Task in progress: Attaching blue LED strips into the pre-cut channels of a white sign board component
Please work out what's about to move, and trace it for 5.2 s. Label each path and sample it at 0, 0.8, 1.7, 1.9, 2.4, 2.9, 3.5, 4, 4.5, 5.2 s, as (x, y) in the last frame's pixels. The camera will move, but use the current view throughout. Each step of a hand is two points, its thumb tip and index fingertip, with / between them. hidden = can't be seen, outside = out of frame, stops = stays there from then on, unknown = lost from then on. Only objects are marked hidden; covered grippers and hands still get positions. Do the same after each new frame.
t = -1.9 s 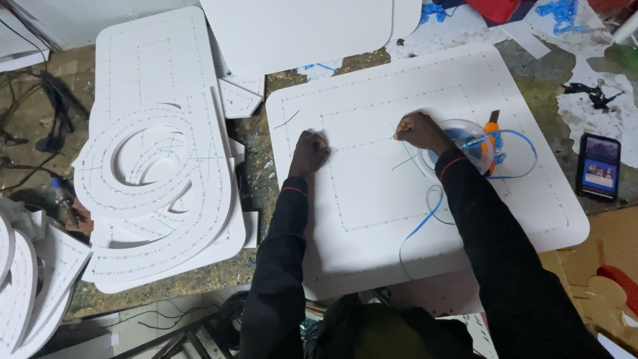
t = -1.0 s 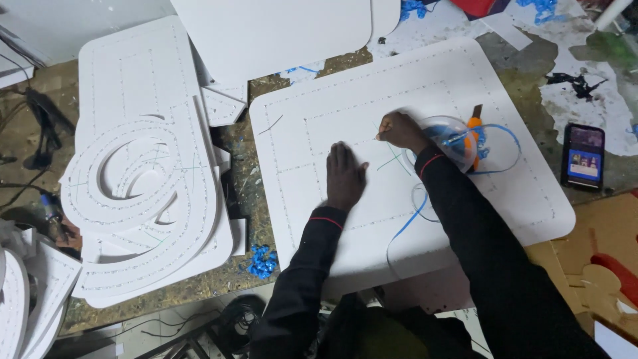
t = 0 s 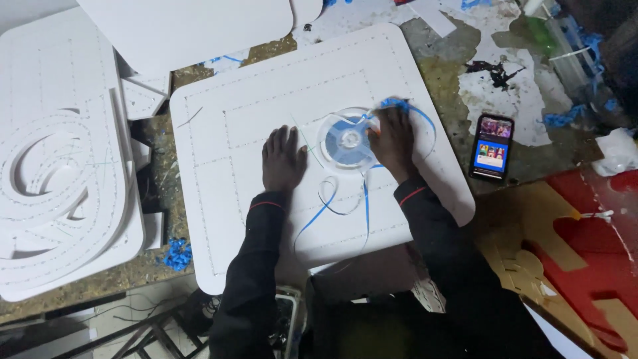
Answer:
clear plastic LED strip reel: (350, 140) (442, 80) (416, 71) stops
white LED strip with blue backing: (321, 122) (329, 121) (323, 118) (325, 117) (329, 114) (331, 112) (330, 112) (333, 113) (342, 110) (349, 107)
left hand: (305, 147)/(294, 128) (305, 145)/(297, 128) (303, 148)/(294, 127) (302, 147)/(293, 126) (303, 146)/(294, 125) (303, 145)/(294, 125) (302, 145)/(294, 125) (305, 144)/(296, 124) (342, 131)/(325, 116) (357, 125)/(347, 107)
right hand: (370, 132)/(374, 112) (479, 77)/(488, 69) (344, 120)/(333, 115) (347, 117)/(339, 114) (362, 109)/(356, 108) (362, 108)/(360, 110) (361, 110)/(360, 111) (361, 110)/(360, 110) stops

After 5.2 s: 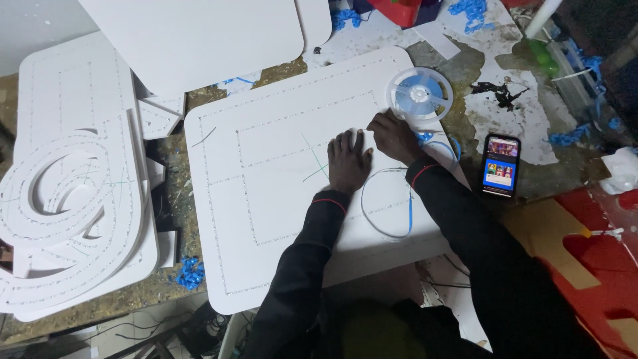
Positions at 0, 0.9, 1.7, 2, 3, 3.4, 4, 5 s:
white LED strip with blue backing: (363, 131) (380, 125) (371, 128) (369, 125) (362, 139) stops
left hand: (372, 148)/(361, 130) (368, 133)/(360, 132) (360, 136)/(360, 133) (358, 135)/(358, 134) (357, 135)/(359, 136) (357, 134)/(357, 134) (363, 135)/(355, 134) (356, 132)/(351, 134)
right hand: (373, 129)/(370, 131) (401, 126)/(397, 121) (383, 129)/(375, 113) (379, 122)/(378, 122) (367, 151)/(361, 144) (369, 155)/(361, 144) (365, 157)/(361, 147) (370, 153)/(366, 144)

